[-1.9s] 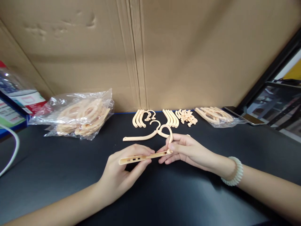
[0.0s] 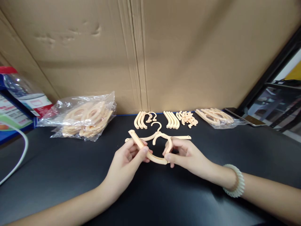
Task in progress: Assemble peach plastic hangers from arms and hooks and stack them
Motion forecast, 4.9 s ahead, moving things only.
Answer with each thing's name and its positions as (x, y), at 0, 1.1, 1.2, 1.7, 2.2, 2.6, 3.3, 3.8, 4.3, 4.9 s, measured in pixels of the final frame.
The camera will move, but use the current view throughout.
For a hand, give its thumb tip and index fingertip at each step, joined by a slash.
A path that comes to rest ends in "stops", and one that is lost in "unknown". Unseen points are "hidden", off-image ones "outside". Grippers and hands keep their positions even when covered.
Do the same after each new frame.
peach hanger arm: (145, 151) (143, 142) (142, 142) (142, 142) (139, 143) (140, 143) (139, 145) (138, 145) (138, 145) (134, 131)
peach hanger hook: (166, 138) (157, 135) (158, 136) (160, 135) (157, 135) (156, 136) (150, 144) (155, 140) (155, 137) (157, 117)
peach hanger arm: (168, 119) hidden hidden (174, 117) (165, 119) (171, 133) (168, 139) (169, 140) (169, 139) (174, 135)
left hand: (149, 146)/(149, 146) (161, 154)/(153, 151) (161, 155)/(154, 150) (161, 153)/(154, 150) (160, 157)/(153, 152) (161, 159)/(152, 154) (161, 161)/(151, 156) (159, 159)/(150, 155) (160, 160)/(151, 158) (128, 132)/(129, 126)
right hand: (163, 156)/(167, 157) (169, 127)/(164, 127) (169, 126)/(165, 128) (175, 113)/(171, 114) (172, 135)/(172, 126) (162, 153)/(163, 144) (160, 158)/(160, 151) (158, 162)/(160, 157) (158, 159)/(162, 153) (182, 136)/(184, 132)

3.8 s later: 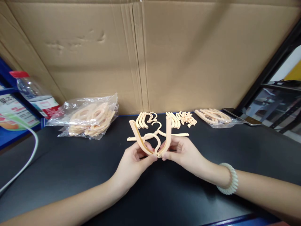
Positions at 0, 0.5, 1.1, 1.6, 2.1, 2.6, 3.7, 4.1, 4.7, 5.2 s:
peach hanger arm: (141, 142) (140, 142) (136, 130) (143, 141) (144, 142) (145, 139) stops
peach hanger hook: (156, 137) (156, 135) (158, 117) (164, 123) (160, 125) (161, 125) stops
peach hanger arm: (168, 137) (169, 136) (173, 133) (176, 139) (174, 139) (175, 136) stops
left hand: (160, 155)/(151, 151) (161, 156)/(153, 154) (131, 131)/(131, 125) (135, 141)/(132, 141) (136, 141)/(136, 142) (136, 139)/(139, 137) (137, 138)/(137, 136) stops
right hand: (159, 157)/(161, 153) (159, 155)/(162, 149) (181, 134)/(183, 131) (183, 138)/(186, 137) (182, 138)/(184, 137) (183, 135)/(183, 135) stops

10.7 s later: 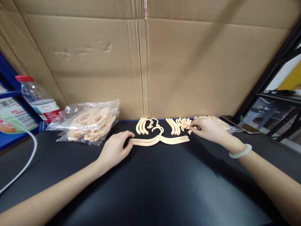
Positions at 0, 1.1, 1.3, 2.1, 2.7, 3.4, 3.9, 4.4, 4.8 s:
peach hanger arm: (137, 126) (137, 126) (137, 126) (137, 126) (138, 125) (135, 124) (130, 124) (139, 141) (143, 154)
peach hanger hook: hidden hidden hidden (155, 122) (156, 122) (158, 115) (182, 110) (173, 138) (166, 134)
left hand: (132, 140)/(134, 138) (135, 144)/(139, 142) (135, 143)/(138, 144) (131, 135)/(131, 132) (139, 123)/(137, 120) (138, 123)/(136, 120) (137, 120)/(135, 117) (142, 140)/(143, 140) (145, 156)/(149, 156)
right hand: (191, 127)/(191, 129) (182, 139)/(185, 139) (182, 139)/(185, 141) (184, 132)/(181, 131) (158, 122)/(160, 122) (157, 117)/(158, 117) (172, 123)/(178, 122) (165, 143)/(168, 142) (163, 148)/(163, 151)

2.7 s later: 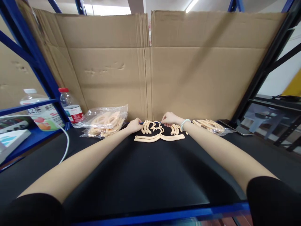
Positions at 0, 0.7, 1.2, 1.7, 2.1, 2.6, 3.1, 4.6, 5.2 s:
peach hanger arm: (142, 126) (141, 125) (137, 124) (144, 133) (146, 143) (147, 144) (148, 145) (149, 147) (148, 142)
peach hanger hook: (158, 123) (160, 118) (176, 111) (169, 131) (164, 128) (164, 128) (164, 129) (165, 132) (167, 132)
left hand: (143, 124)/(142, 122) (143, 125)/(141, 122) (142, 121)/(140, 119) (146, 133)/(147, 134) (148, 146)/(151, 145) (149, 147)/(152, 146) (149, 148)/(153, 147) (149, 150)/(154, 149) (150, 145)/(150, 145)
right hand: (160, 123)/(162, 124) (159, 119)/(160, 120) (169, 122)/(175, 122) (164, 136)/(166, 136) (162, 140)/(162, 143) (162, 139)/(164, 143) (162, 140)/(165, 143) (161, 143)/(164, 145) (160, 142)/(163, 145)

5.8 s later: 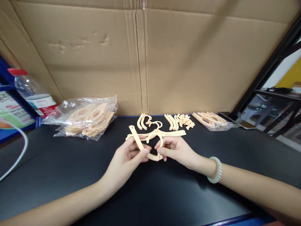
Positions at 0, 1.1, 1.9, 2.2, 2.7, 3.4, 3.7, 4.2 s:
peach hanger arm: (142, 147) (138, 144) (135, 144) (135, 144) (137, 146) (138, 145) (138, 145) (138, 142)
peach hanger hook: (159, 136) (155, 136) (150, 142) (147, 143) (143, 147) (148, 147) (149, 144) (153, 140)
peach hanger arm: (170, 122) (174, 120) (167, 127) (162, 134) (162, 140) (161, 142) (159, 141) (158, 136)
left hand: (151, 149)/(147, 139) (154, 152)/(150, 147) (153, 159)/(145, 152) (152, 159)/(144, 154) (152, 161)/(146, 157) (153, 159)/(150, 155) (154, 159)/(149, 154) (156, 157)/(149, 154)
right hand: (155, 150)/(155, 150) (173, 118)/(169, 119) (161, 143)/(164, 135) (155, 153)/(156, 143) (154, 157)/(152, 150) (154, 157)/(153, 154) stops

